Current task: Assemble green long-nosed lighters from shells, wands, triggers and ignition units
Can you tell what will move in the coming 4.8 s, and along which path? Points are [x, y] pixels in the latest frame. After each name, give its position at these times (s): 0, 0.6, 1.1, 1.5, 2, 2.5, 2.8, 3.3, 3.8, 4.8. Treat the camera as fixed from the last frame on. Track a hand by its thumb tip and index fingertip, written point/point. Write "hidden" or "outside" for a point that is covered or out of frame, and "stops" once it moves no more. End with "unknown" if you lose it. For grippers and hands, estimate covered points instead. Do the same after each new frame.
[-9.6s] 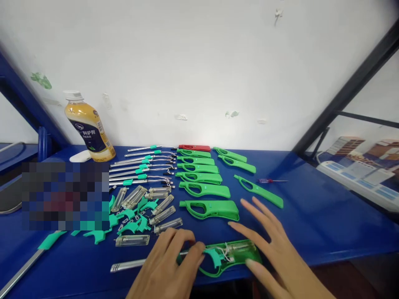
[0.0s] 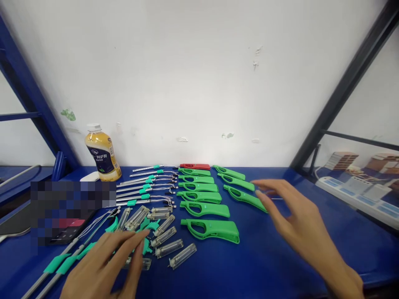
left hand: [144, 234]/[155, 226] [191, 235]/[193, 190] [206, 255]/[207, 202] [192, 273]/[187, 193] [149, 200]/[132, 223] [144, 193]/[127, 213] [143, 193]/[126, 213] [143, 193]/[127, 213] [140, 191]/[128, 210] [141, 197]/[135, 193]
right hand: [258, 195]/[251, 184] outside/[200, 196] outside/[166, 205] outside/[186, 204] [234, 207]/[231, 194] [232, 214]/[227, 204] [232, 215]/[227, 203] [232, 208]/[227, 197] [241, 186]/[235, 187] [255, 176]/[251, 178]

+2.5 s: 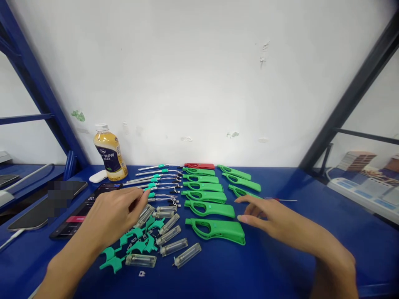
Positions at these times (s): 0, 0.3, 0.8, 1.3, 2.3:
left hand: [149, 192]/[133, 211] [148, 192]/[132, 211] [149, 192]/[133, 211] [145, 190]/[134, 209] [147, 196]/[140, 191]
right hand: [237, 215]/[232, 204] [238, 216]/[232, 204] [238, 209]/[232, 198] [247, 187]/[241, 187] [262, 176]/[257, 178]

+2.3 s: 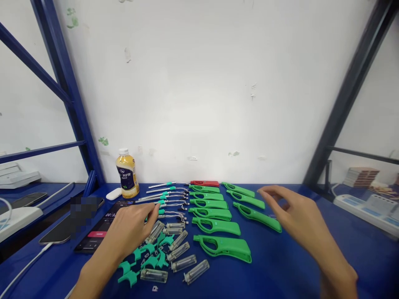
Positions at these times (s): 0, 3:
green lighter top shell: [258, 218] [280, 233]
right hand: [261, 193]/[259, 195] [277, 246]/[274, 239]

